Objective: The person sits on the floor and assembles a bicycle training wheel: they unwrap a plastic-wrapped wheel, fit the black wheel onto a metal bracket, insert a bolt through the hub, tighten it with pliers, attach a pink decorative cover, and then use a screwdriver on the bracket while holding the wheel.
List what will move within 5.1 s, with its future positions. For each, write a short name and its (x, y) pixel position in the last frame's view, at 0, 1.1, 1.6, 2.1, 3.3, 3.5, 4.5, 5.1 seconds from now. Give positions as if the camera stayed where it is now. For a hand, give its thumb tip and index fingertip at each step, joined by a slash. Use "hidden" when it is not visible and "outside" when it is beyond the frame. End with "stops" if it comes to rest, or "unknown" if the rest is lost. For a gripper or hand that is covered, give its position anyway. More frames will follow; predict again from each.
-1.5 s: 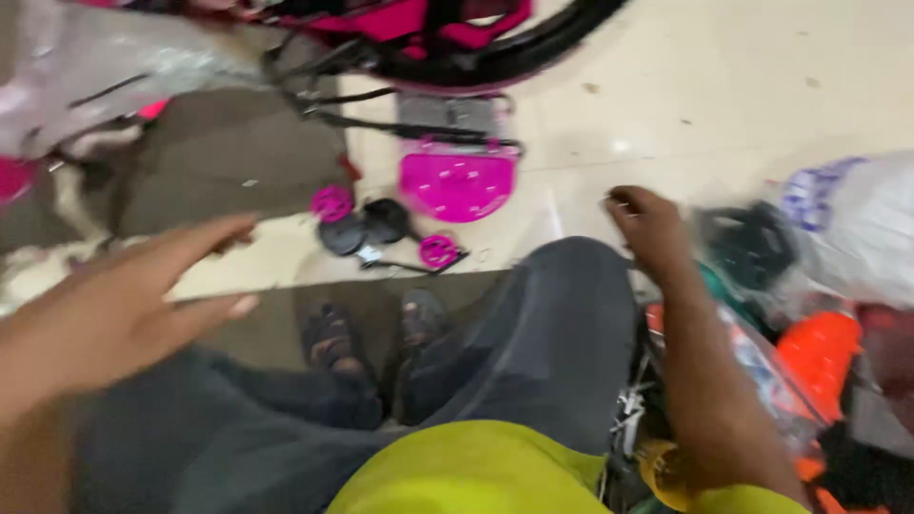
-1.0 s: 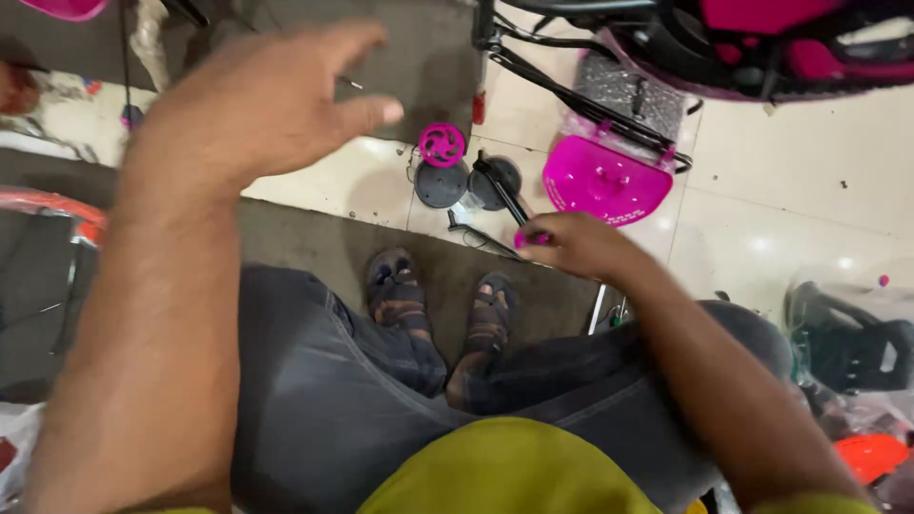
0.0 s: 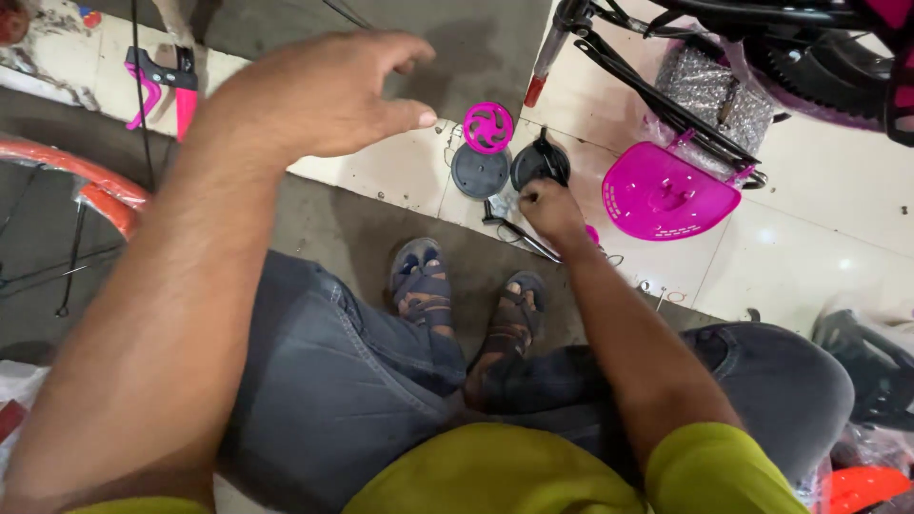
small clear plastic hardware bag: (503, 206) (644, 158) (632, 170) (624, 177) (617, 157) (606, 163) (619, 172) (616, 149)
left hand: (423, 118)/(418, 49) (632, 175)/(635, 167) (636, 189)/(634, 179) (636, 193)/(637, 182) (633, 175)/(630, 143) (623, 175)/(633, 156) (606, 189)/(631, 178) (610, 163)/(616, 156)
right hand: (520, 201)/(525, 192) (713, 182)/(704, 170) (705, 190)/(698, 170) (689, 185)/(670, 179) (645, 169)/(664, 166) (638, 175)/(665, 170) (656, 160)/(661, 165) (641, 163)/(669, 166)

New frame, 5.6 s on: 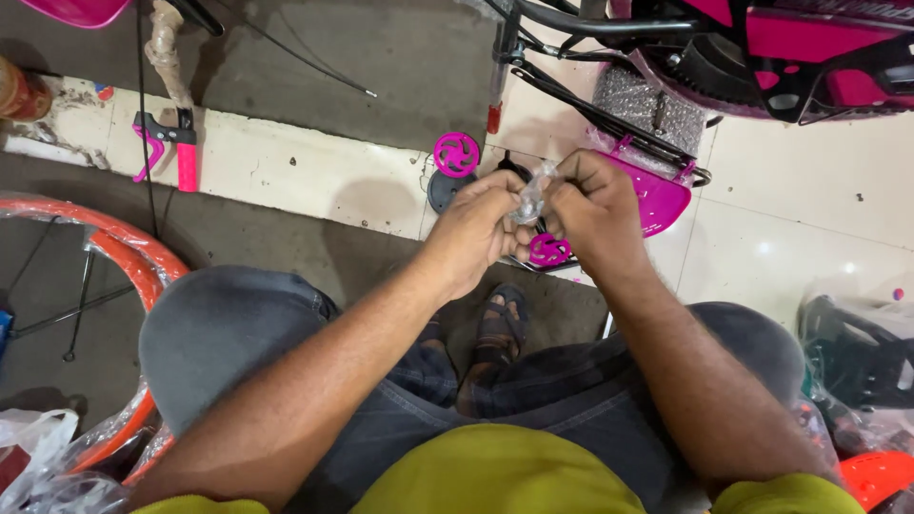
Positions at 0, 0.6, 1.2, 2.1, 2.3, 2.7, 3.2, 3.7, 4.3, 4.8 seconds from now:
small clear plastic hardware bag: (533, 194) (541, 167) (525, 181) (625, 167) (631, 172) (579, 196) (580, 188) (680, 159) (750, 279) (714, 253)
small silver metal washer: hidden (539, 201) (513, 195) (483, 188) (466, 191) (436, 198) (414, 203) (406, 206) stops
left hand: (516, 198)/(527, 203) (530, 194)/(533, 204) (519, 194)/(527, 188) (478, 181)/(481, 185) (427, 196)/(425, 199) (404, 217)/(403, 213) (406, 214)/(405, 193) (358, 152)/(349, 128) (452, 423)/(446, 419) (450, 420)/(445, 412)
right hand: (546, 185)/(552, 190) (545, 185)/(545, 185) (539, 195)/(537, 181) (619, 182)/(616, 166) (631, 187)/(631, 176) (595, 207)/(599, 193) (599, 192)/(605, 179) (684, 166)/(678, 159) (754, 301)/(748, 304) (722, 261)/(722, 257)

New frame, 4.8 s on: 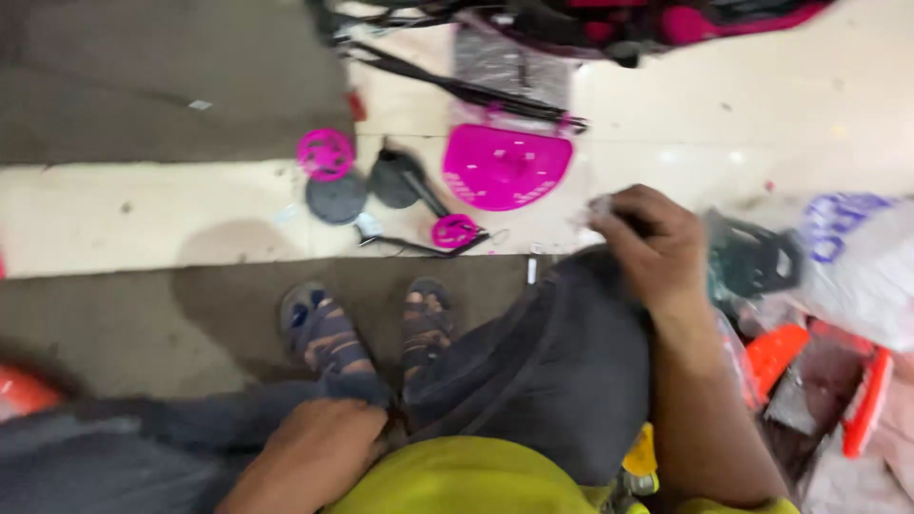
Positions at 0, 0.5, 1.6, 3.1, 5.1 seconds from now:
small clear plastic hardware bag: (594, 213) (701, 272) (701, 272) hidden hidden
black metal training wheel bracket with axle bolt: (420, 187) (420, 187) (400, 168) (197, 239) (124, 250)
left hand: (378, 442)/(373, 434) (396, 436)/(387, 414) (380, 382)/(358, 366) (206, 240)/(207, 232) (109, 202)/(112, 198)
right hand: (605, 217)/(605, 213) (705, 219)/(711, 207) (399, 188)/(406, 170) (296, 247)/(302, 242) (137, 193)/(87, 158)

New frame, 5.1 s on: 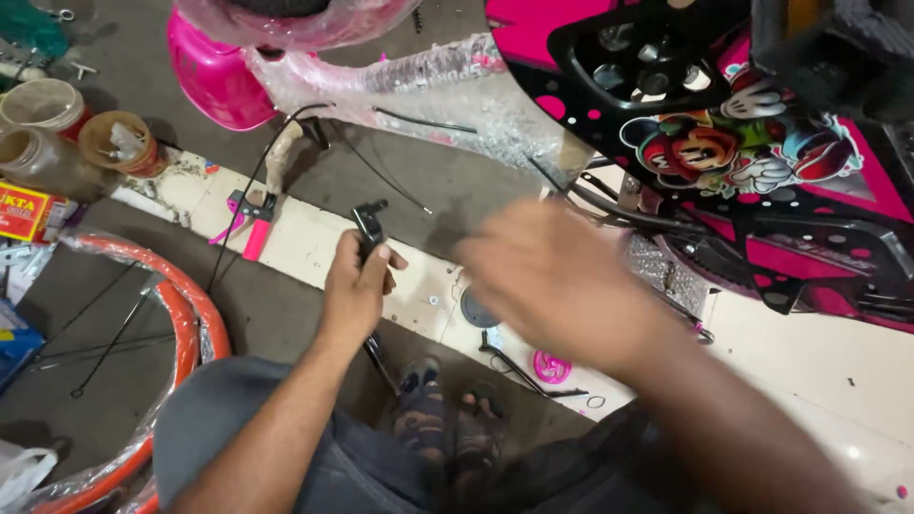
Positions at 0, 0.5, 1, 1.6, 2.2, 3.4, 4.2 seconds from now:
black metal training wheel bracket with axle bolt: (370, 278) (407, 299) (397, 292) (393, 291) (399, 283) (414, 277) (385, 277)
black bicycle pedal with orange reflector: (821, 40) (800, 133) (783, 210) (513, 182) (482, 162) stops
left hand: (389, 250)/(387, 247) (433, 266)/(430, 265) (421, 258)/(416, 259) (416, 257)/(411, 257) (413, 226)/(411, 202) (455, 258)/(441, 192) (419, 240)/(408, 213)

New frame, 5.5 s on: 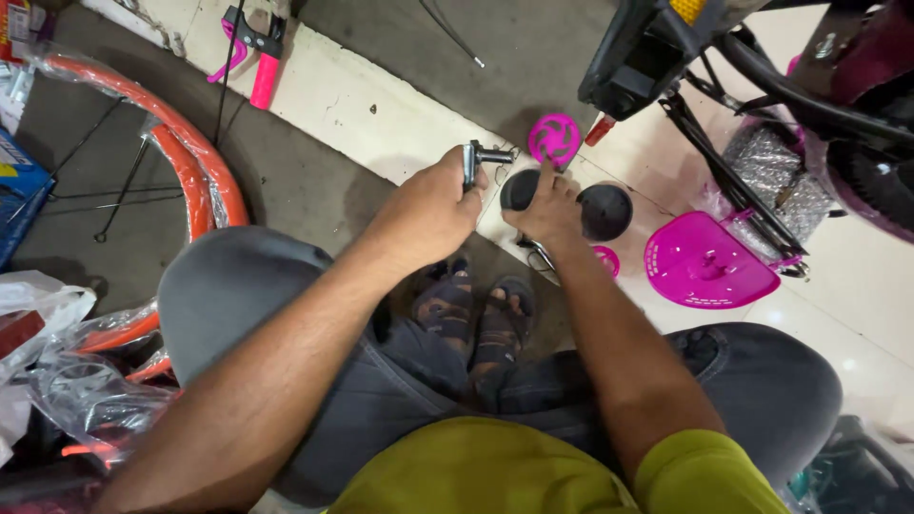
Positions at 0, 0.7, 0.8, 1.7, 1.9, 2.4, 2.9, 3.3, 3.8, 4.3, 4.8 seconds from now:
black metal training wheel bracket with axle bolt: (468, 178) (523, 229) (525, 231) (540, 201) (543, 201) (540, 200) (548, 196) (549, 193) (525, 228) (502, 263) (479, 297)
black plastic training wheel: (526, 194) (686, 213) (690, 204) (676, 169) (676, 174) (671, 183) (629, 191) (618, 192) (597, 206) (594, 173) (590, 178)
left hand: (478, 191)/(474, 178) (547, 228)/(548, 218) (548, 231)/(546, 222) (545, 211)/(530, 187) (548, 212)/(532, 188) (546, 212)/(529, 188) (537, 223)/(526, 186) (524, 217)/(521, 196) (532, 239)/(526, 209) (583, 251)/(551, 162) (533, 165)/(562, 198)
right hand: (508, 212)/(558, 155) (764, 256)/(674, 134) (770, 248)/(676, 124) (718, 212)/(670, 99) (718, 222)/(673, 106) (712, 231)/(665, 110) (661, 250)/(643, 116) (636, 261)/(638, 119) (578, 285)/(620, 142) (606, 203)/(616, 118) (653, 149)/(646, 162)

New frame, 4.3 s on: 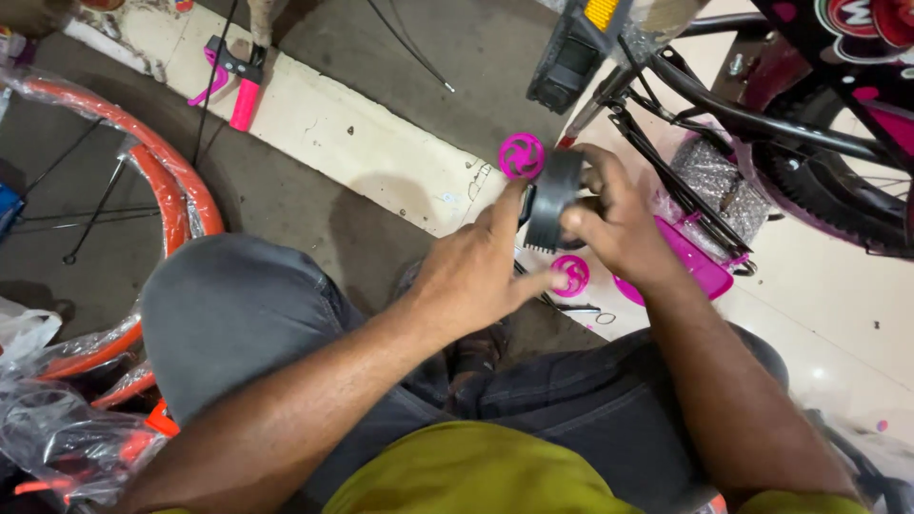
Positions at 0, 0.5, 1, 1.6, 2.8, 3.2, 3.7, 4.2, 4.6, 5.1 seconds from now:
black metal training wheel bracket with axle bolt: (472, 284) (451, 317) (439, 322) (425, 328) hidden hidden hidden (406, 319) (390, 348) hidden
black plastic training wheel: (551, 200) (549, 204) (561, 213) (482, 149) (529, 206) (534, 207) (533, 203) (463, 138) (471, 180) (472, 186)
small silver metal washer: hidden hidden hidden hidden hidden (548, 207) (543, 206) (473, 136) (476, 180) (477, 187)
left hand: (546, 271)/(515, 190) (497, 193)/(526, 223) (557, 266)/(539, 194) (483, 172)/(481, 166) (528, 244)/(504, 195) (538, 246)/(512, 196) (541, 249)/(510, 204) (475, 175)/(453, 146) (469, 216)/(456, 180) (470, 224)/(452, 169)
right hand: (565, 227)/(572, 151) (605, 178)/(601, 190) (622, 182)/(612, 190) (526, 213)/(523, 210) (577, 214)/(570, 204) (553, 209)/(552, 197) (548, 219)/(550, 197) (511, 216)/(508, 209) (487, 200)/(474, 160) (496, 211)/(493, 187)

